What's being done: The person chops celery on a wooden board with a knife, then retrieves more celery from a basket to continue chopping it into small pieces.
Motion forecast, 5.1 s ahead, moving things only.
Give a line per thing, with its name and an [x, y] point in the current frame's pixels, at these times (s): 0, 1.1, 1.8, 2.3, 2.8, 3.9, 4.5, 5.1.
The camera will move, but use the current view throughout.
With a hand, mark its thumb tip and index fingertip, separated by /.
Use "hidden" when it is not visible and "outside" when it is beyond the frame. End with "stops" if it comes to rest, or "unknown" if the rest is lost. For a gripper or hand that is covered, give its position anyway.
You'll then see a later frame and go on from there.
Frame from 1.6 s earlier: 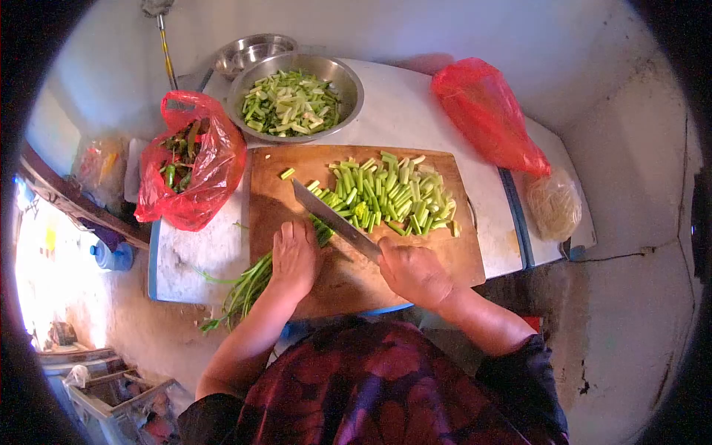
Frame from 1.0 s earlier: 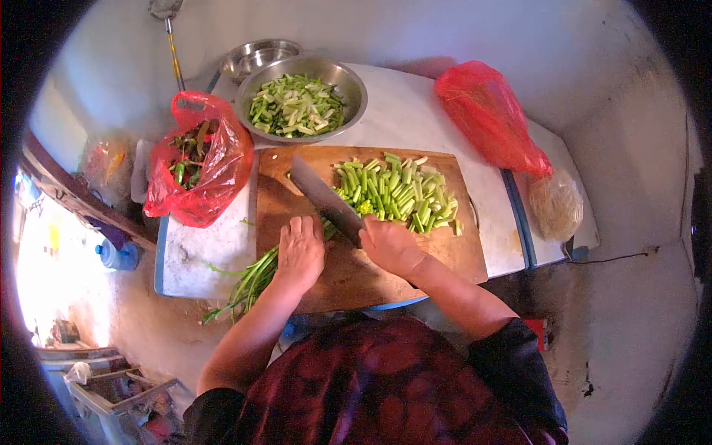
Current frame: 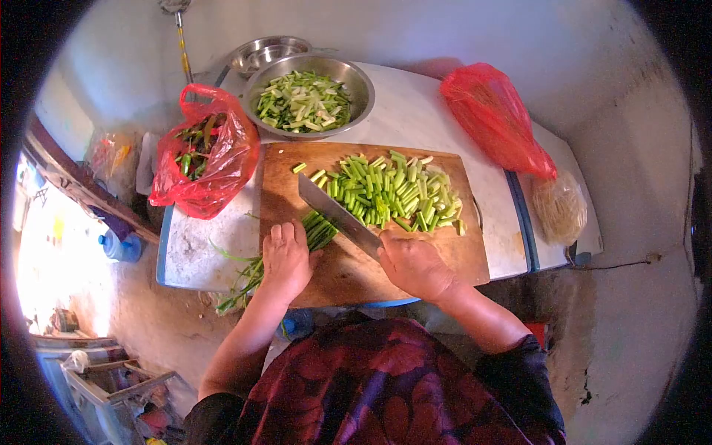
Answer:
steel cleaver: [339, 217] [331, 219] [336, 200] [321, 229] [309, 203] [312, 206] [322, 223] [315, 206]
left hand: [315, 254]/[296, 223] [321, 243]/[307, 220] [311, 253]/[281, 209] [296, 261]/[287, 242] [298, 260]/[292, 245] [300, 252]/[297, 248] [300, 246]/[300, 229] [298, 245]/[300, 227]
right hand: [383, 253]/[392, 244] [379, 255]/[385, 249] [378, 243]/[387, 239] [364, 263]/[370, 253] [345, 235]/[353, 230] [353, 242]/[360, 240] [372, 262]/[374, 255] [349, 239]/[359, 238]

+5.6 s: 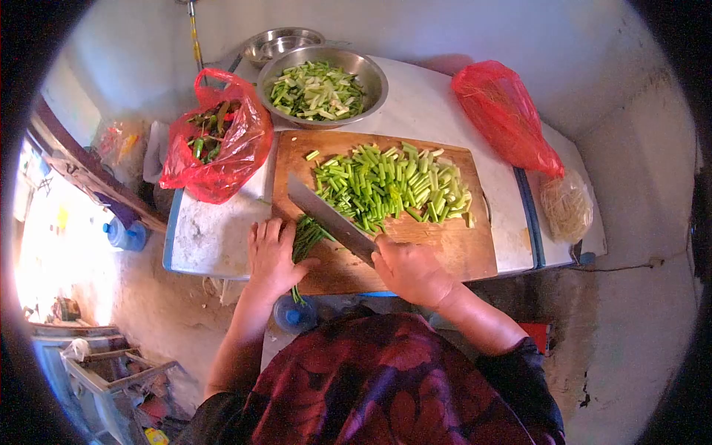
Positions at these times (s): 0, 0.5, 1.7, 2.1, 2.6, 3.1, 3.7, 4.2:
steel cleaver: [332, 219] [317, 219] [307, 208] [333, 213] [300, 220] [308, 246] [312, 232] [430, 222]
bunch of celery stalks: [294, 245] [291, 243] [307, 240] [306, 247] [297, 250] [298, 267] [303, 261] hidden
left hand: [310, 261]/[292, 222] [303, 253]/[301, 235] [310, 249]/[311, 237] [318, 258]/[297, 232] [304, 265]/[304, 245] [313, 285]/[295, 265] [304, 278]/[307, 264] [340, 231]/[311, 174]
right hand: [379, 258]/[385, 253] [361, 250]/[364, 241] [346, 236]/[350, 232] [379, 251]/[386, 245] [342, 255]/[351, 246] [365, 276]/[370, 270] [354, 271]/[359, 263] [453, 263]/[456, 265]

